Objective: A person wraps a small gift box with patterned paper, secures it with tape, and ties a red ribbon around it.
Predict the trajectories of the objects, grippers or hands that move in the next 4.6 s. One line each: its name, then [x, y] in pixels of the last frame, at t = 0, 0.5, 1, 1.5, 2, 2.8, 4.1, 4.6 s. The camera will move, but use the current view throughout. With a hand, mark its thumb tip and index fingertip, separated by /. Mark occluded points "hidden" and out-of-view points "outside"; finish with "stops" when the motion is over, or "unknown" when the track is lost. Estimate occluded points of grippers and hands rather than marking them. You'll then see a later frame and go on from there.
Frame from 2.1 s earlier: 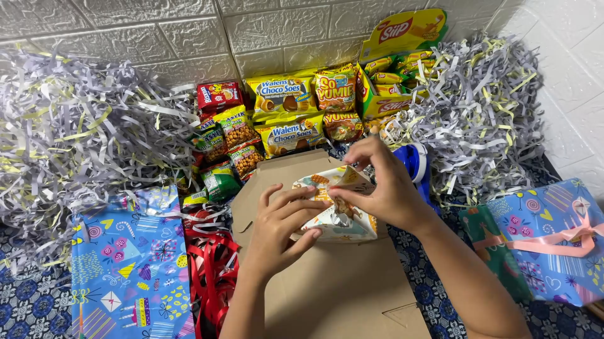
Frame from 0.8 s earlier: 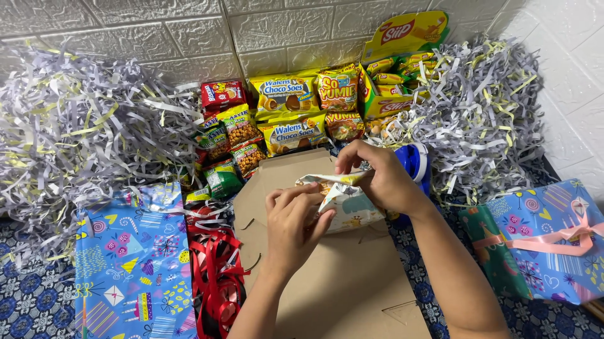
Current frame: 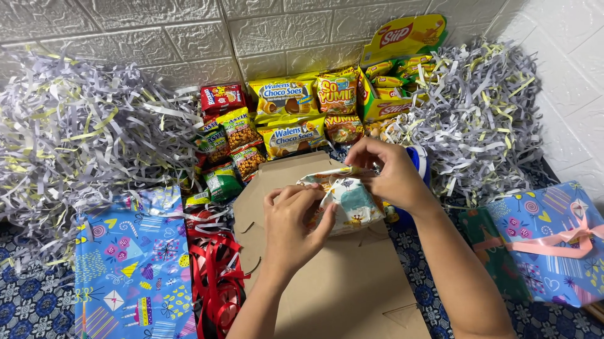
left hand: [333, 207]/[326, 199] [332, 207]/[327, 201] [330, 203]/[322, 188] [325, 206]/[338, 195] [328, 202]/[335, 198] [339, 194]/[333, 192] [326, 183]/[331, 184] [324, 178]/[335, 180]
right hand: [347, 182]/[344, 163] [352, 174]/[340, 165] [363, 179]/[370, 162] [351, 188]/[359, 184] [347, 185]/[350, 182] [356, 188]/[362, 178] stops

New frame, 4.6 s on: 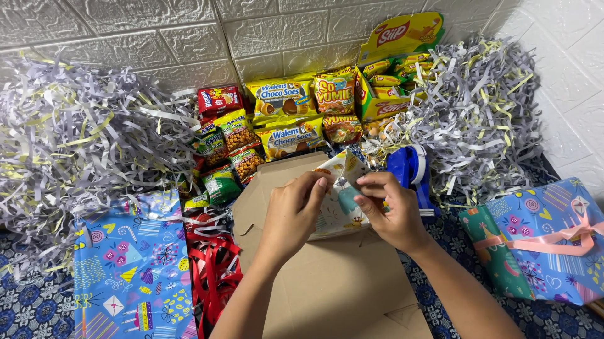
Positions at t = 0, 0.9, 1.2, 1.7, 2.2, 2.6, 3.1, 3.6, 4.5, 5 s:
left hand: [322, 180]/[333, 182] [335, 192]/[327, 186] [334, 191]/[326, 186] [334, 194]/[327, 185] [328, 186]/[322, 186] [329, 185]/[319, 185] [337, 195]/[302, 159] [336, 200]/[304, 166] [311, 197]/[310, 205] [313, 197]/[311, 204]
right hand: [356, 192]/[361, 182] [349, 186]/[354, 181] [347, 185]/[350, 180] [348, 185]/[354, 179] [351, 180]/[353, 178] [344, 185]/[353, 155] [343, 183]/[341, 169] [329, 185]/[355, 162] [320, 184]/[330, 180] [320, 189]/[323, 179]

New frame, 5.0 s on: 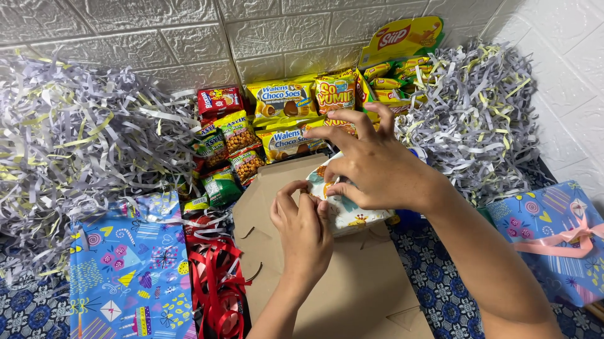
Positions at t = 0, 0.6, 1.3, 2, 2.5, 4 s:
left hand: [320, 200]/[318, 206] [321, 198]/[317, 207] [344, 208]/[348, 195] [352, 211]/[346, 191] [355, 214]/[349, 194] [355, 213]/[349, 185]
right hand: [328, 192]/[330, 181] [340, 210]/[340, 202] [352, 220]/[349, 204] [383, 184]/[386, 174] [350, 171]/[343, 164] [331, 167]/[327, 155]

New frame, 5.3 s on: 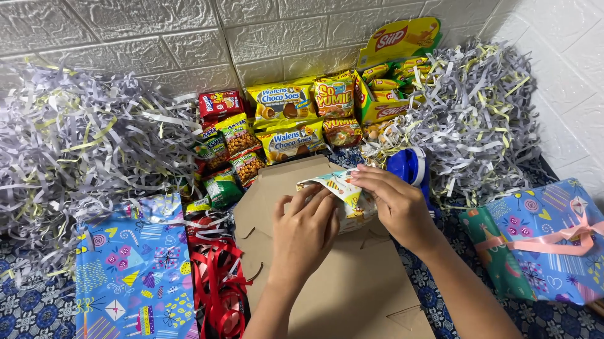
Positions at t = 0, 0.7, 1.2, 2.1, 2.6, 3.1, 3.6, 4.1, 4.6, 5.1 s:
small gift box in white patterned wrapping paper: [340, 201] [340, 202] [344, 198] [352, 192] [350, 193] [350, 192] [348, 183] [350, 182] [350, 195] [327, 186]
left hand: [333, 209]/[334, 204] [325, 208]/[331, 192] [336, 215]/[343, 189] [355, 233]/[354, 237] [321, 206]/[335, 212] [335, 205]/[342, 200] [329, 199]/[330, 190] [341, 209]/[343, 214] [352, 239]/[320, 179] [325, 224]/[281, 176]
right hand: [363, 183]/[349, 182] [342, 226]/[340, 194] [350, 217]/[344, 206] [372, 209]/[356, 212] [345, 219]/[344, 225] [352, 223]/[359, 204] [360, 161]/[395, 168] [365, 199]/[377, 164] [379, 188]/[365, 169] [390, 186]/[329, 196]

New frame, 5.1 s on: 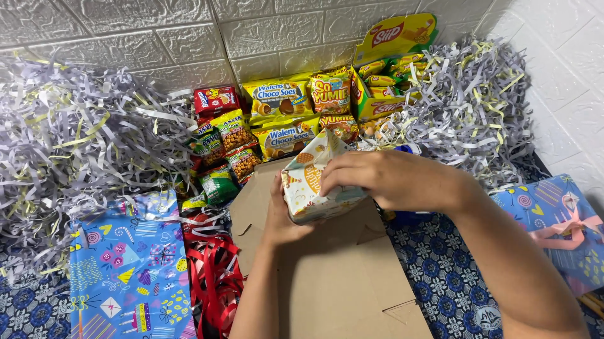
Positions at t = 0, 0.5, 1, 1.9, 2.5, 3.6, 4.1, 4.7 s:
small gift box in white patterned wrapping paper: [324, 182] [329, 183] [325, 178] [328, 179] [332, 178] stops
left hand: [322, 220]/[277, 172] [322, 224]/[297, 173] [326, 215]/[292, 174] [325, 220]/[295, 175] stops
right hand: [386, 181]/[326, 192] [353, 183]/[342, 190] [348, 142]/[332, 143] [309, 204]/[272, 163] [344, 208]/[295, 157] [322, 160]/[310, 138] [340, 149]/[336, 109] [354, 140]/[324, 107]

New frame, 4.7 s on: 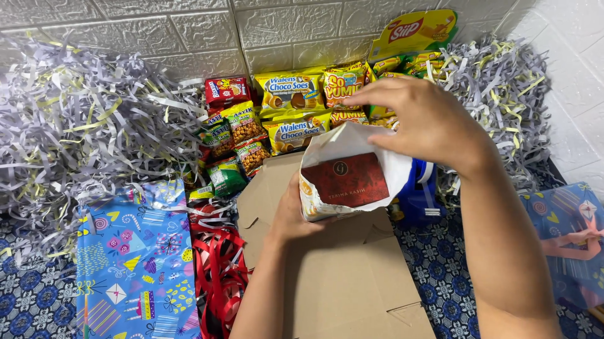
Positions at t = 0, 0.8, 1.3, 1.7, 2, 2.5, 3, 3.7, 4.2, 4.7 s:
small gift box in white patterned wrapping paper: [349, 177] [345, 174] [350, 175] [349, 177] [348, 179] [345, 185] [344, 187] [347, 189] [346, 188] [343, 193]
left hand: [333, 219]/[309, 168] [329, 219]/[305, 168] [314, 237]/[285, 177] [323, 232]/[321, 176] [324, 228]/[331, 183] [342, 217]/[336, 189] [344, 210]/[336, 182] [349, 219]/[343, 196] [351, 217]/[346, 195] [332, 193]/[333, 191]
right hand: [373, 138]/[343, 102] [387, 73]/[366, 77] [406, 219]/[425, 148] [391, 208]/[386, 159] [393, 212]/[365, 168] [378, 212]/[352, 177] [382, 204]/[360, 189] [365, 169]/[348, 173] [361, 189]/[347, 184] [365, 199]/[351, 191]

